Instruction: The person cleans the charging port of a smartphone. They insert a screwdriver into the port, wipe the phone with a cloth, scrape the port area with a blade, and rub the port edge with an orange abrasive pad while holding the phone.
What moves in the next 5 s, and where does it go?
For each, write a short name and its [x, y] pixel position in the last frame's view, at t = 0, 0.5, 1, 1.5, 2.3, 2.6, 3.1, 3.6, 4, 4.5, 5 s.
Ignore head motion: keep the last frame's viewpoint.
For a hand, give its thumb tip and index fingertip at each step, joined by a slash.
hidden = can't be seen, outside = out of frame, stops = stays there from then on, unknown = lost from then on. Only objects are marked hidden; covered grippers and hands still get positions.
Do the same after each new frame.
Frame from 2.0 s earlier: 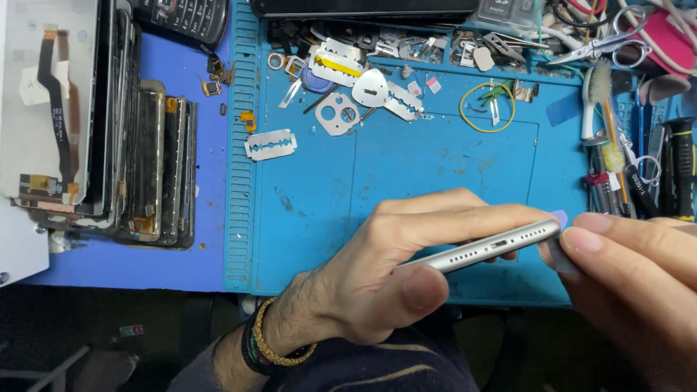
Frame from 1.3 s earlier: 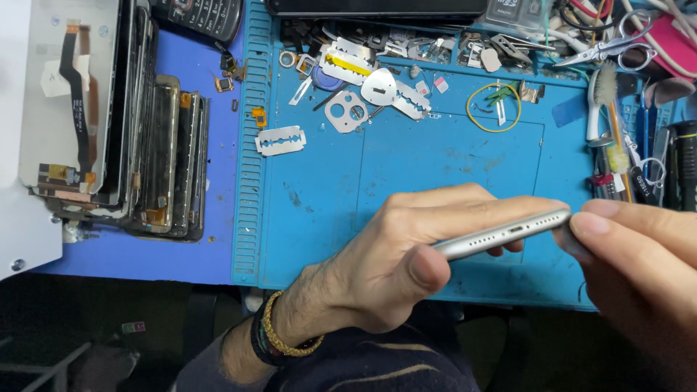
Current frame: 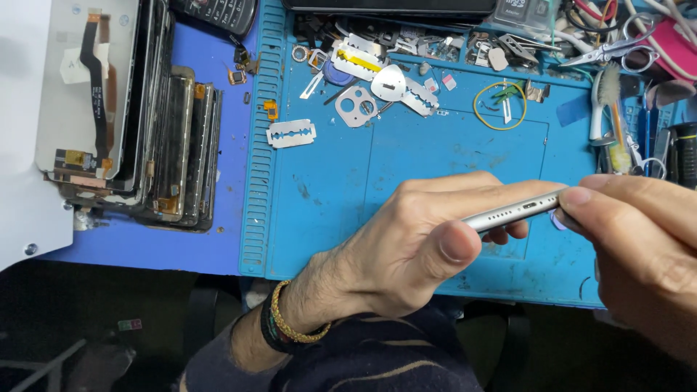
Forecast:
silver smartphone with black screen: [518, 210] [512, 218] [495, 222] [479, 226] [477, 234] [495, 220] [482, 226] [477, 228] [476, 230] [470, 231] [498, 229]
thin metal pry blade: [567, 220] [552, 221] hidden hidden hidden [526, 232] hidden hidden hidden hidden hidden
left hand: [458, 246]/[536, 196] [455, 251]/[546, 203] [444, 254]/[536, 196] [435, 265]/[543, 195] [413, 279]/[540, 190] [461, 221]/[542, 181] [459, 236]/[527, 200] [462, 241]/[532, 202] [461, 245]/[522, 199] [461, 252]/[513, 204] [454, 256]/[533, 203]
right hand: [584, 220]/[573, 200] [584, 233]/[561, 198] [576, 242]/[542, 224] [578, 238]/[542, 232] [542, 263]/[511, 220] [564, 247]/[552, 215] [534, 263]/[509, 219] [555, 244]/[514, 219] [545, 249]/[504, 226] [526, 247]/[493, 224] [580, 242]/[547, 212]

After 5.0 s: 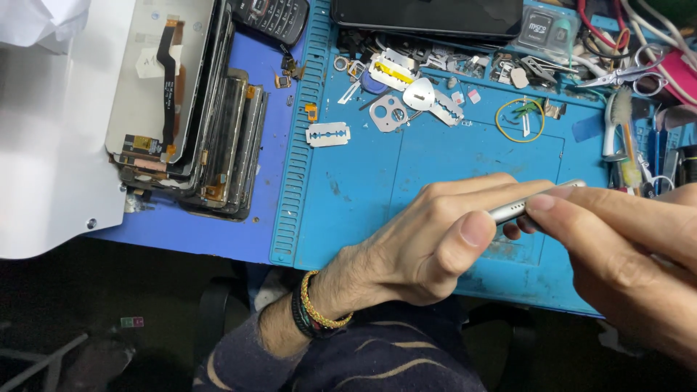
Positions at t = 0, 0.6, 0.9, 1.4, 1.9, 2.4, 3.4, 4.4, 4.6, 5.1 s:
silver smartphone with black screen: [514, 208] [527, 206] [517, 201] [534, 201] [538, 208] [538, 206] [527, 231] [539, 216] stops
thin metal pry blade: hidden hidden hidden [566, 210] [574, 207] [582, 205] hidden [601, 206] [609, 203] [595, 202]
left hand: [480, 219]/[542, 193] [486, 222]/[531, 191] [475, 213]/[531, 190] [483, 214]/[538, 192] [491, 228]/[540, 197] [492, 217]/[547, 194] [509, 239]/[532, 230] [505, 238]/[555, 190] [514, 234]/[551, 188] [511, 233]/[556, 191]
right hand: [585, 239]/[555, 206] [569, 221]/[565, 183] [574, 226]/[548, 193] [586, 229]/[566, 190] [595, 215]/[585, 186] [620, 222]/[594, 182] [628, 200]/[619, 182] [637, 201]/[623, 183] [615, 179]/[626, 171] [595, 181]/[624, 172]

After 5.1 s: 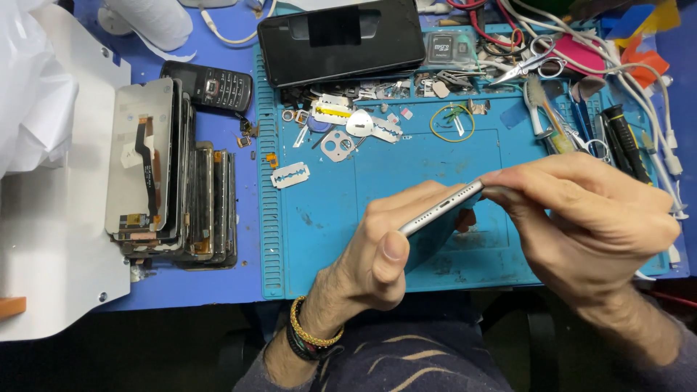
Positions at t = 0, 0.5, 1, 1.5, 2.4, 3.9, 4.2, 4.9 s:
silver smartphone with black screen: [442, 216] [437, 216] [441, 219] [435, 231] [435, 237] [413, 222] [402, 208] [416, 205]
left hand: [400, 235]/[466, 191] [385, 229]/[463, 190] [386, 235]/[466, 202] [386, 239]/[469, 214] [389, 239]/[462, 219] [369, 226]/[413, 206] [345, 221]/[388, 201] [359, 198]/[418, 186]
right hand: [489, 176]/[498, 164] [489, 181]/[507, 165] [496, 169]/[507, 170] [497, 191]/[510, 172] [481, 185]/[495, 187] [456, 203]/[463, 199] [454, 212]/[458, 206] [452, 230]/[457, 222]

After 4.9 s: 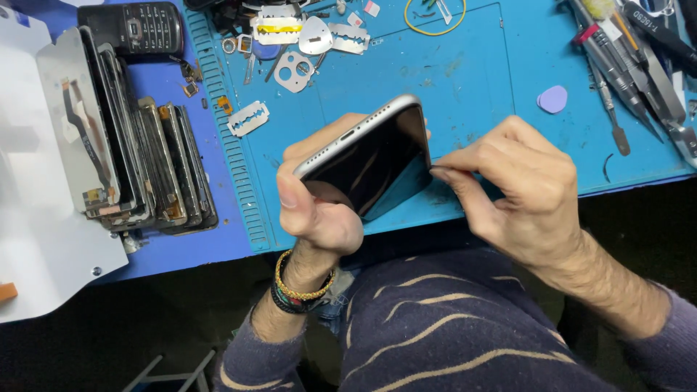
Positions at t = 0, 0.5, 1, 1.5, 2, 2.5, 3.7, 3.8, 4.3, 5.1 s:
silver smartphone with black screen: [372, 159] [363, 159] [361, 157] [349, 156] [345, 169] [328, 156] [365, 209] [364, 205] [354, 201] [377, 205]
thin metal pry blade: hidden hidden hidden [433, 180] hidden hidden [444, 154] [449, 159] [461, 157] [476, 159]
left hand: [266, 176]/[388, 123] [267, 179]/[405, 136] [254, 175]/[400, 128] [223, 184]/[382, 112] [233, 191]/[395, 129] [209, 172]/[364, 130] [280, 250]/[415, 145] [290, 256]/[412, 152] [269, 255]/[415, 123] [318, 251]/[427, 142]
right hand: [443, 170]/[445, 162] [440, 180]/[444, 171] [439, 184]/[445, 173] [431, 186]/[442, 155] [430, 182]/[434, 178] [429, 170]/[432, 172] [442, 145]/[462, 146] [445, 145]/[464, 147] [449, 157]/[476, 136] [473, 151]/[496, 157]

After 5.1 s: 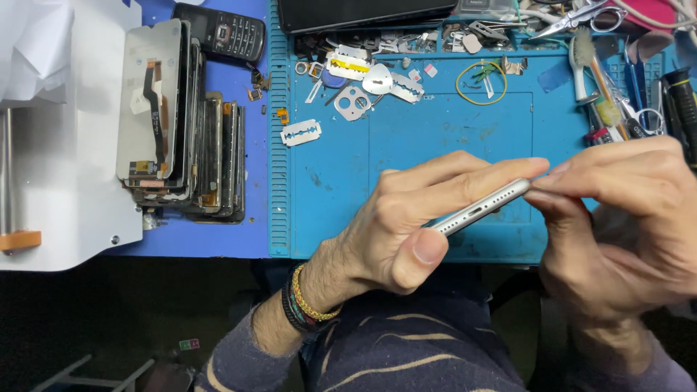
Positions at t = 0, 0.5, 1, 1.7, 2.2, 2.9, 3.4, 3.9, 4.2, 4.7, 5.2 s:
silver smartphone with black screen: [479, 209] [487, 216] [454, 190] [470, 198] [469, 201] [476, 205] [472, 217] [470, 216] [466, 195] [383, 166] [400, 181]
thin metal pry blade: [541, 193] [646, 186] [580, 164] [561, 189] hidden hidden hidden hidden [671, 197] hidden hidden
left hand: [442, 234]/[517, 168] [439, 232]/[521, 183] [407, 174]/[490, 190] [438, 190]/[496, 195] [436, 195]/[497, 200] [438, 197]/[497, 217] [464, 200]/[504, 213] [465, 188]/[483, 204] [430, 159]/[516, 172] [300, 70]/[421, 95] [353, 89]/[429, 116]
right hand: [539, 186]/[561, 194] [544, 202]/[540, 189] [542, 174]/[550, 159] [536, 186]/[548, 187] [543, 194]/[543, 185] [547, 198]/[544, 178] [520, 209]/[527, 189] [508, 219]/[516, 193] [621, 190]/[626, 163] [547, 210]/[540, 189] [504, 216]/[500, 184]

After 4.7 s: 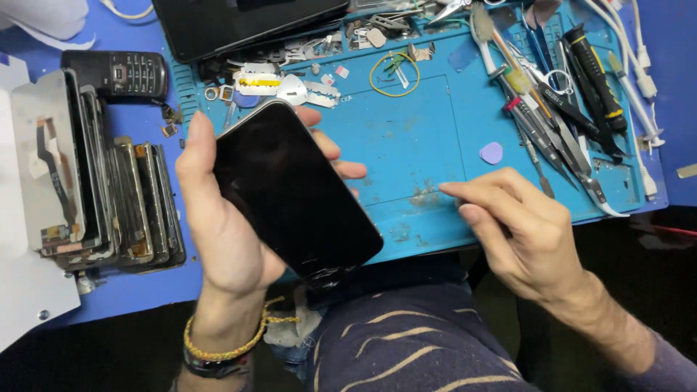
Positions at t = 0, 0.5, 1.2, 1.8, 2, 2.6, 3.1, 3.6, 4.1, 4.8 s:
silver smartphone with black screen: [295, 194] [321, 204] [328, 202] [328, 205] [322, 204] [316, 196] [338, 180] [341, 185] stops
orange plastic card: hidden hidden outside outside [577, 24] [358, 175] [337, 183] [356, 189] [344, 198] [321, 206]
left hand: [184, 120]/[317, 120] [252, 126]/[334, 137] [240, 138]/[341, 128] [241, 142]/[344, 136] [232, 139]/[341, 136] [260, 165]/[365, 165] [291, 192]/[345, 169] [303, 192]/[363, 174] [306, 197]/[363, 171] [307, 200]/[365, 173]
right hand: [468, 202]/[456, 184] [431, 216]/[416, 188] outside outside outside [419, 172]/[395, 142] [423, 214]/[387, 165] [424, 201]/[397, 171] [417, 214]/[385, 167] [407, 230]/[374, 173]

